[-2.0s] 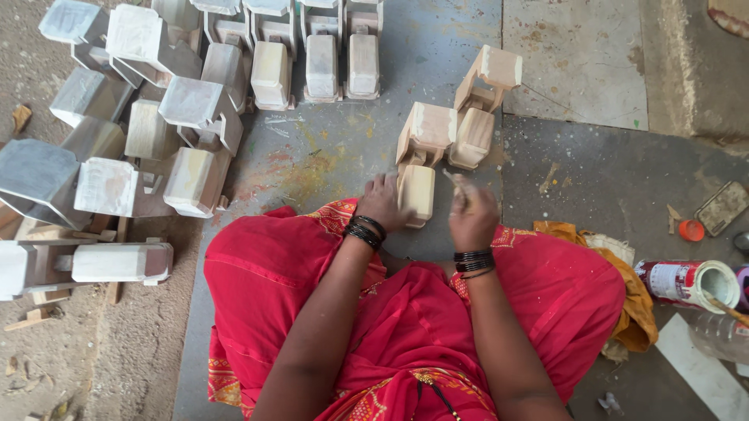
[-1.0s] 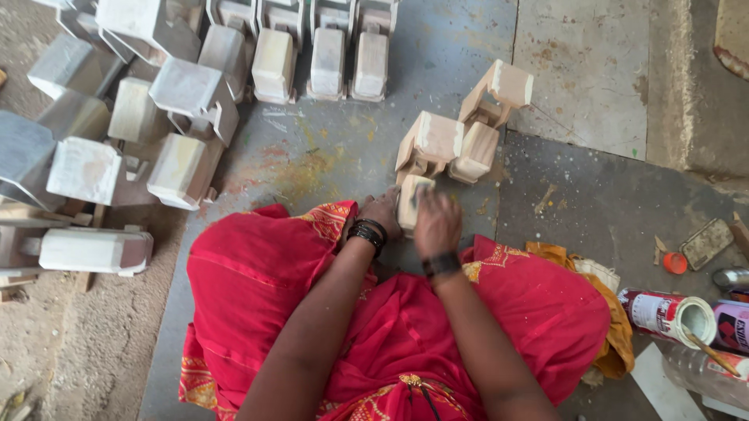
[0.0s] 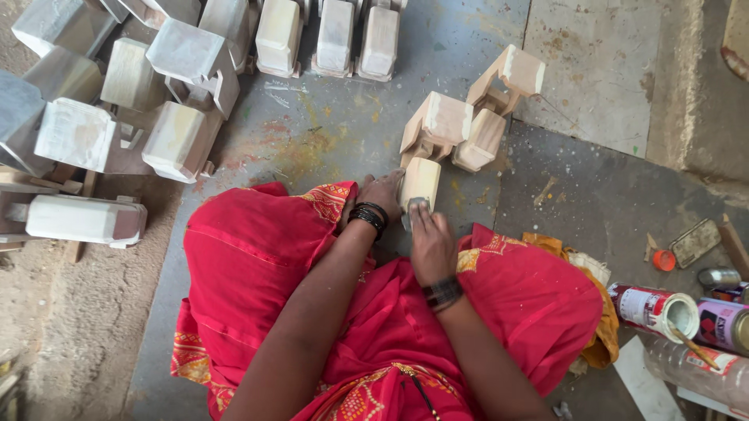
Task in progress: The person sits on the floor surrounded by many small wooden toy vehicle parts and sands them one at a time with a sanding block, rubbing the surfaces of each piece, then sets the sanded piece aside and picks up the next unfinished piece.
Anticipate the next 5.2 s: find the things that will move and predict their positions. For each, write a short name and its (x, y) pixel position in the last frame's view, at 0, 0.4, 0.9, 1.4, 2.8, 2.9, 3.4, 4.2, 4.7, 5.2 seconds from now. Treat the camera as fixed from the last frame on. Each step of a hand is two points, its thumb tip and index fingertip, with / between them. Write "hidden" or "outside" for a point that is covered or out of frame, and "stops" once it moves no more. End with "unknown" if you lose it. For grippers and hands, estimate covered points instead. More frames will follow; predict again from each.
unpainted wooden toy truck: (427, 154) (426, 153) (425, 152) (426, 151) (427, 149) (426, 148) (423, 148) (423, 149) (421, 148) (402, 148)
small gray sanding tool with yellowish grip: (417, 208) (424, 208) (434, 191) (425, 178) (418, 202) (431, 175) (426, 166) (424, 167) (437, 180) (435, 173)
left hand: (410, 207)/(403, 167) (403, 220)/(400, 167) (401, 221)/(397, 167) (405, 217)/(399, 167) (406, 214)/(401, 164) (405, 218)/(399, 167) (401, 218)/(396, 165) (402, 218)/(395, 167) (416, 213)/(403, 165) (387, 146)/(377, 138)
right hand: (427, 212)/(419, 189) (434, 218)/(427, 191) (433, 216)/(429, 190) (430, 198)/(425, 179) (432, 210)/(420, 191) (438, 199)/(425, 178) (436, 192)/(427, 164) (434, 189)/(424, 163) (435, 191)/(434, 176) (434, 183)/(437, 163)

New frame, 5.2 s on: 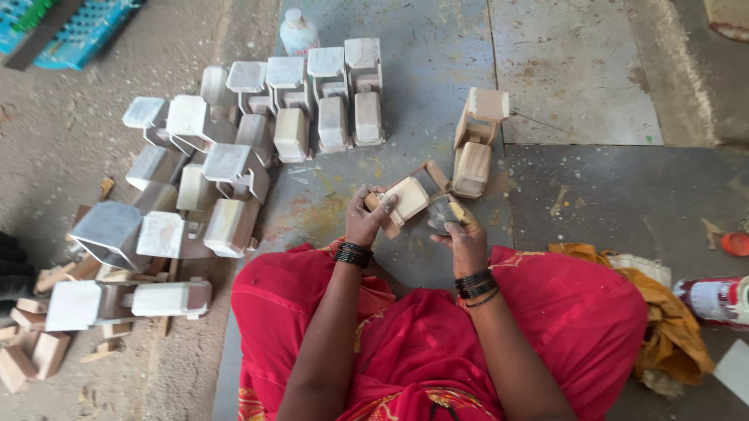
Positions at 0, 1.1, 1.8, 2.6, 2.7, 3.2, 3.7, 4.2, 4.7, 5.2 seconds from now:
unpainted wooden toy truck: (408, 196) (416, 201) (425, 205) (406, 200) (401, 195) (402, 200) (411, 202) (414, 203) (388, 190) (393, 198)
small gray sanding tool with yellowish grip: (446, 212) (434, 189) (441, 192) (426, 187) (404, 194) (414, 197) (416, 189) (443, 189) (447, 223) (435, 231)
left hand: (394, 198)/(386, 194) (385, 183)/(388, 186) (393, 189)/(396, 193) (366, 183)/(370, 188) (362, 184)/(368, 191) (361, 184)/(363, 186) (376, 187)/(378, 190) (378, 189)/(382, 194) (416, 224)/(408, 226) (414, 241)/(397, 212)
right hand: (447, 221)/(445, 202) (445, 213)/(429, 192) (444, 214)/(434, 192) (430, 215)/(429, 183) (417, 212)/(410, 184) (425, 215)/(418, 188) (426, 205)/(415, 184) (451, 203)/(445, 187) (446, 228)/(443, 214) (433, 234)/(430, 220)

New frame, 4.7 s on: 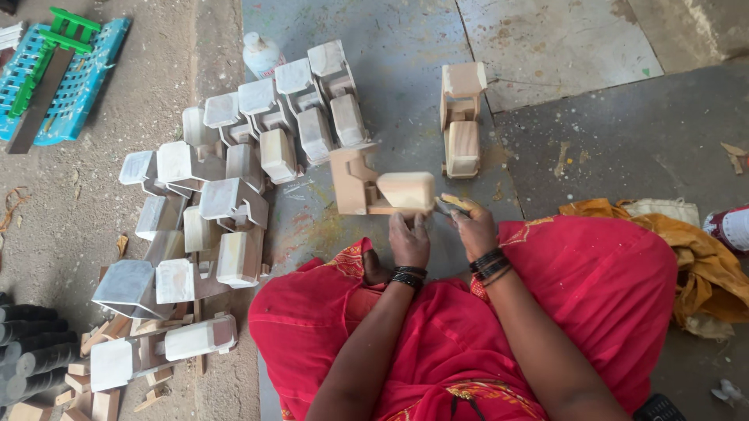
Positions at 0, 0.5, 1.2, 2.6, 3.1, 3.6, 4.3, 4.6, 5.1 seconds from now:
unpainted wooden toy truck: (382, 187) (390, 193) (377, 209) (377, 209) (378, 211) (379, 215) (379, 219) (374, 219) (370, 219)
small gray sanding tool with yellowish grip: (452, 205) (441, 216) (461, 200) (496, 189) (463, 205) (450, 209) (452, 211) (437, 219) (434, 215)
left hand: (419, 214)/(412, 217) (423, 230)/(399, 205) (419, 238)/(404, 233) (438, 269)/(433, 268) (426, 242)/(420, 210) (414, 234)/(409, 193) (413, 238)/(407, 196) (412, 239)/(406, 201) (408, 237)/(402, 201)
right hand: (452, 211)/(446, 197) (439, 220)/(434, 206) (466, 204)/(463, 192) (500, 180)/(500, 176) (456, 202)/(460, 194) (451, 208)/(451, 199) (449, 214)/(457, 212) (431, 221)/(438, 220) (427, 219)/(433, 216)

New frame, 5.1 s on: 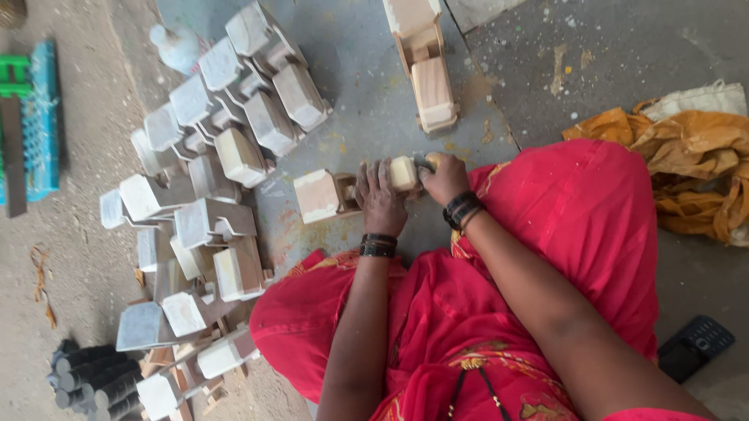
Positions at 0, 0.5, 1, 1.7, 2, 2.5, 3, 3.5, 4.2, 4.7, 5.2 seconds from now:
small gray sanding tool with yellowish grip: (426, 163) (421, 158) (422, 160) (415, 150) (423, 154) (428, 155) (429, 160) (428, 158) (406, 170) (405, 158) (463, 127)
right hand: (419, 170)/(425, 164) (420, 168)/(427, 157) (420, 169)/(427, 159) (416, 156)/(420, 147) (417, 160)/(422, 147) (420, 161)/(425, 153) (424, 166)/(431, 155) (425, 167)/(431, 160) (418, 183)/(411, 170) (418, 171)/(410, 161) (455, 132)/(455, 127)

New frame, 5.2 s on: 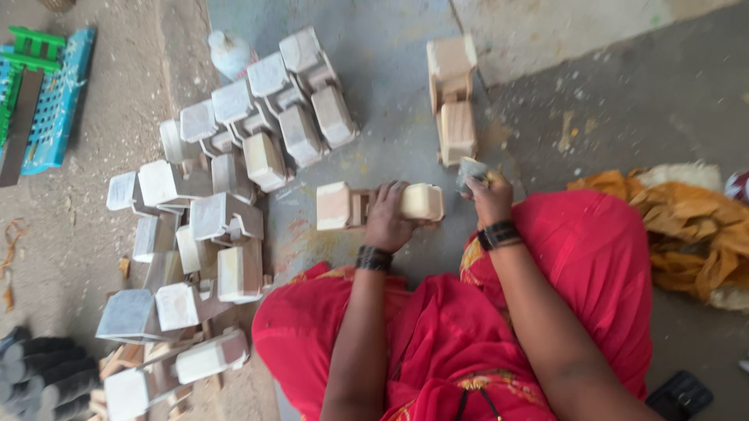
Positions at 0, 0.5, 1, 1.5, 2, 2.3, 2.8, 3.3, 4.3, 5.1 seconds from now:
unpainted wooden toy truck: (379, 206) (398, 185) (382, 184) (389, 186) (387, 180) (390, 182) (384, 184) (388, 182) (395, 175) (391, 183)
small gray sanding tool with yellowish grip: (473, 173) (422, 183) (382, 201) (393, 176) (406, 183) (424, 178) (423, 167) (396, 177) (421, 184) (407, 197)
left hand: (422, 221)/(404, 180) (367, 169)/(371, 159) (340, 166)/(355, 159) (347, 167)/(355, 159) (335, 176)/(344, 166) (335, 182)/(345, 169) (329, 185)/(345, 167) (332, 186)/(346, 171) (338, 178)/(348, 166) (336, 193)/(345, 190)
right hand: (466, 177)/(466, 172) (428, 197)/(421, 182) (406, 202)/(382, 184) (412, 207)/(388, 181) (430, 195)/(413, 167) (437, 197)/(424, 172) (431, 183)/(412, 162) (431, 188)/(409, 166) (441, 205)/(423, 180) (423, 207)/(404, 189)

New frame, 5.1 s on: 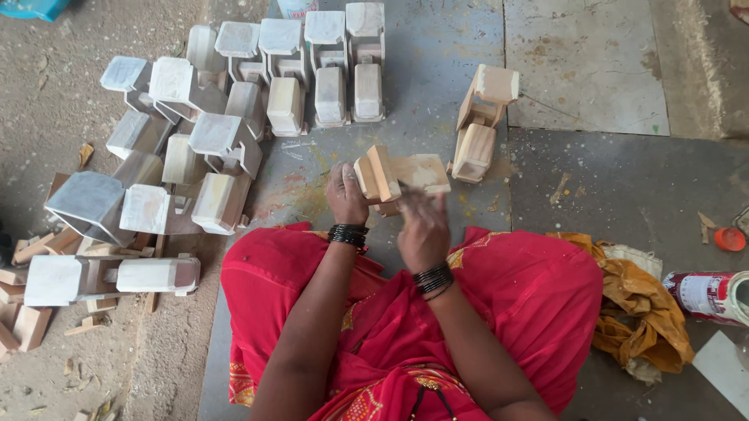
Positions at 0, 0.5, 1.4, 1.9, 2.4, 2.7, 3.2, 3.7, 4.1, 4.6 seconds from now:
unpainted wooden toy truck: (400, 178) (397, 180) (395, 181) (398, 180) (404, 178) (408, 172) (415, 174) (430, 167) (414, 184) (416, 187)
small gray sanding tool with yellowish grip: (411, 195) (441, 186) (429, 174) (424, 160) (412, 173) (450, 180) (395, 172) (476, 168) (447, 191) (436, 183)
left hand: (348, 167)/(355, 168) (343, 167)/(350, 167) (348, 167)/(352, 170) (361, 167)/(363, 167) (362, 162)/(366, 165) (354, 156)/(365, 156) (362, 153)/(374, 160) (437, 193)/(415, 148) (424, 206)/(420, 161) (432, 206)/(424, 162)
right hand: (421, 210)/(412, 187) (444, 211)/(437, 186) (434, 196)/(419, 175) (431, 176)/(416, 159) (431, 192)/(417, 170) (447, 198)/(441, 177) (416, 188)/(392, 158) (479, 181)/(470, 158) (461, 207)/(451, 182) (452, 212)/(437, 185)

